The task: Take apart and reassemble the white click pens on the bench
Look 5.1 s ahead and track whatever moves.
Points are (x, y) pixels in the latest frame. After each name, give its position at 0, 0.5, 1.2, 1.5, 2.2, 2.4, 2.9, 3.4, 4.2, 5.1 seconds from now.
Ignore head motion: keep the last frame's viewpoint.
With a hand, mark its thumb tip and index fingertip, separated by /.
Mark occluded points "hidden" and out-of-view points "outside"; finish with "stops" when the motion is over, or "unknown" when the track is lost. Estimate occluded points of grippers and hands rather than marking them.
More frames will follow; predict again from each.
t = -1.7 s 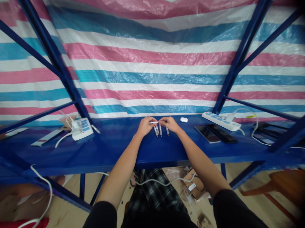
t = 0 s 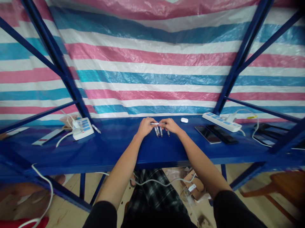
white click pen: (157, 124) (163, 130) (167, 122) (168, 124) (166, 125) (165, 129) (168, 131) (170, 131) stops
white click pen: (161, 132) (161, 132) (161, 132) (161, 132) (161, 132) (161, 132) (162, 132) (162, 131) (159, 121) (160, 123)
left hand: (157, 125)/(157, 124) (159, 123)/(160, 125) (156, 121)/(159, 120) (161, 124)/(162, 125) (162, 125)/(162, 128) (161, 129)/(162, 129) (160, 129)/(161, 130) (160, 128)/(161, 129) (159, 122)/(160, 121) (160, 124)/(161, 126)
right hand: (159, 125)/(159, 127) (159, 117)/(157, 119) (164, 113)/(163, 113) (164, 114)/(165, 115) (164, 120)/(164, 121) (164, 125)/(164, 122) (165, 127)/(166, 125) (163, 125)/(165, 127) (160, 122)/(160, 122) (160, 123)/(162, 128)

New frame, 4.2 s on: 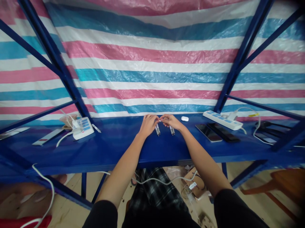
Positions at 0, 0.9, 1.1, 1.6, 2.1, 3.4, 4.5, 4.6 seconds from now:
white click pen: (159, 119) (160, 122) (160, 122) (159, 122) (159, 121) (161, 118) (153, 118) (153, 118)
left hand: (159, 121)/(160, 120) (161, 123)/(162, 125) (159, 122)/(161, 123) (159, 123)/(160, 122) (158, 123)/(160, 121) (155, 120)/(157, 121) (151, 120)/(156, 118) (151, 120)/(155, 118)
right hand: (160, 120)/(160, 120) (160, 121)/(163, 126) (159, 123)/(160, 124) (159, 121)/(161, 119) (160, 121)/(161, 120) (164, 119)/(165, 116) (165, 115)/(166, 115) (165, 115)/(166, 115)

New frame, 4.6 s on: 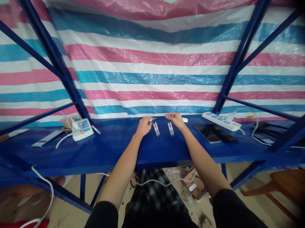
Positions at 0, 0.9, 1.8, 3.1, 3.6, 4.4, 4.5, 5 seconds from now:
white click pen: (152, 119) (156, 122) (160, 120) (158, 123) stops
left hand: (151, 121)/(155, 120) (157, 123)/(159, 120) (154, 122)/(157, 120) (157, 123)/(158, 126) (158, 124)/(158, 122) stops
right hand: (165, 116)/(165, 116) (160, 120)/(161, 121) (164, 121)/(164, 118) (159, 125)/(159, 123) (159, 122)/(159, 123) stops

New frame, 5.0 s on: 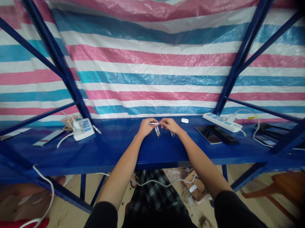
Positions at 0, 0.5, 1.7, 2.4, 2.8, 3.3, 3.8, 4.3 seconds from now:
white click pen: (157, 124) (157, 124) (157, 121) (163, 125) (165, 123) (166, 130) hidden hidden
left hand: (157, 125)/(158, 123) (157, 125)/(158, 123) (156, 119)/(156, 114) (155, 118)/(156, 117) (156, 125)/(158, 125) (157, 126)/(158, 127) (156, 128)/(158, 126) (155, 128)/(157, 126)
right hand: (159, 122)/(160, 126) (159, 123)/(161, 126) (155, 124)/(153, 123) (159, 118)/(158, 112) (163, 123)/(166, 115) (163, 127)/(165, 121) (159, 129)/(159, 129) (158, 130)/(162, 129)

